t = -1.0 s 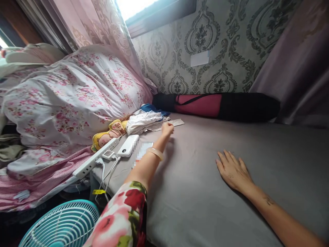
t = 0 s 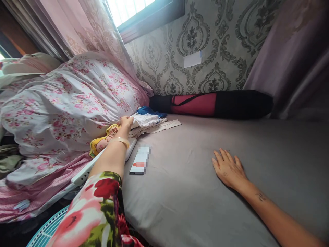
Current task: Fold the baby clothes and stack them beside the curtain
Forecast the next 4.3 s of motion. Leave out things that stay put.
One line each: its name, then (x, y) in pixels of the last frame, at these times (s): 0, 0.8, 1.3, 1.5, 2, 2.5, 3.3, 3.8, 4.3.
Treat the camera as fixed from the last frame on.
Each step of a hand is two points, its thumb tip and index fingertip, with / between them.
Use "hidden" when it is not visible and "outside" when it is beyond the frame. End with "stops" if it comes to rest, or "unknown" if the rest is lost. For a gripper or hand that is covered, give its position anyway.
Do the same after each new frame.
white baby shirt with blue trim: (145, 121) (188, 120) (235, 129) (241, 132) (251, 149) (258, 160) (253, 162) (253, 161) (260, 162)
left hand: (134, 118)/(134, 119) (182, 86)/(177, 81) (236, 90)/(236, 81) (230, 90)/(231, 85) (211, 116)/(208, 119) (219, 125)/(216, 130) (230, 138)/(225, 134) (218, 131)/(220, 131) (234, 129)/(222, 135)
right hand: (215, 160)/(215, 152) (218, 154)/(216, 147) (237, 139)/(237, 137) (253, 133)/(247, 133) (311, 129)/(300, 126) (294, 141)/(290, 141) (277, 142)/(274, 146) (276, 142)/(271, 144) (302, 140)/(293, 140)

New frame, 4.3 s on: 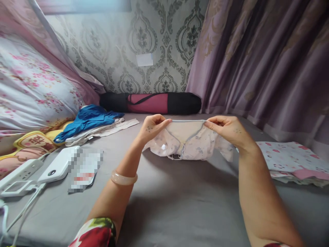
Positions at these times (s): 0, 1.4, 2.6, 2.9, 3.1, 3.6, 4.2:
white baby shirt with blue trim: (185, 141) (180, 163) (188, 153) (181, 198) (176, 187) (174, 161) (175, 150)
left hand: (172, 120)/(166, 127) (148, 124)/(142, 122) (141, 105)/(142, 101) (155, 134)/(151, 139) (159, 144)/(155, 148) (161, 131)/(158, 134) (162, 125)/(162, 123)
right hand: (204, 123)/(204, 124) (230, 133)/(221, 130) (241, 107)/(230, 107) (206, 137)/(205, 142) (192, 145)/(194, 149) (187, 135)/(190, 137) (193, 122)/(193, 133)

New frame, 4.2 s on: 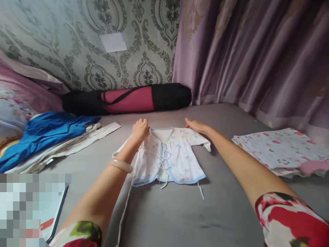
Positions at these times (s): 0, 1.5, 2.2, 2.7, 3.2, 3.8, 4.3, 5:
white baby shirt with blue trim: (167, 155) (166, 154) (175, 153) (170, 155) (168, 150) stops
left hand: (149, 128)/(147, 124) (177, 139)/(179, 135) (169, 133)/(168, 130) (126, 150)/(119, 147) (120, 146)/(122, 143) (103, 146)/(100, 144) (108, 145)/(108, 142) (105, 143)/(101, 139)
right hand: (184, 119)/(185, 132) (214, 129)/(208, 127) (183, 137)/(181, 130) (178, 132)/(175, 132) (142, 135)/(141, 131) (137, 142)/(139, 134) stops

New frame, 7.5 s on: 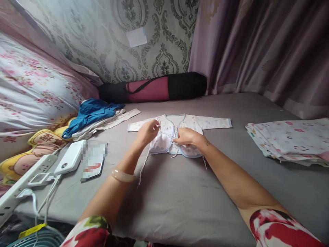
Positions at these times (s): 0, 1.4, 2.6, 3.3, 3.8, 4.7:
left hand: (158, 128)/(159, 127) (177, 137)/(178, 138) (156, 140)/(153, 143) (152, 148)/(148, 149) (152, 148)/(146, 151) (174, 125)/(176, 122)
right hand: (175, 142)/(179, 143) (181, 129)/(178, 125) (173, 123)/(173, 124) (174, 121)/(175, 121) (182, 123)/(179, 123) (182, 122)/(179, 122)

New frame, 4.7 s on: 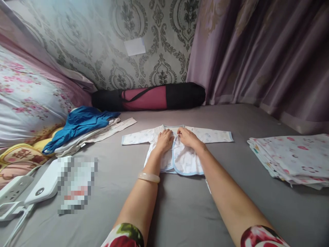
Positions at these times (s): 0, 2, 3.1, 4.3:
left hand: (172, 138)/(174, 134) (170, 140)/(170, 138) (196, 147)/(199, 144) (188, 159)/(181, 146)
right hand: (180, 135)/(177, 134) (174, 155)/(176, 144) (202, 162)/(202, 156) (185, 141)/(185, 135)

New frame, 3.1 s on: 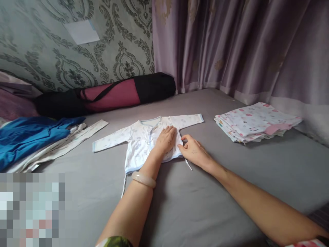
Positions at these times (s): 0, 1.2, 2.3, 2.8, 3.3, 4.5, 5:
left hand: (175, 133)/(176, 130) (169, 145)/(160, 136) (155, 170)/(149, 148) (125, 178)/(123, 180) (93, 168)/(93, 172) (133, 157)/(127, 158) (131, 163)/(126, 159)
right hand: (181, 145)/(181, 140) (163, 130)/(163, 125) (157, 125)/(159, 115) (130, 154)/(131, 141) (124, 158)/(125, 146) (182, 151)/(192, 158) (185, 153)/(194, 153)

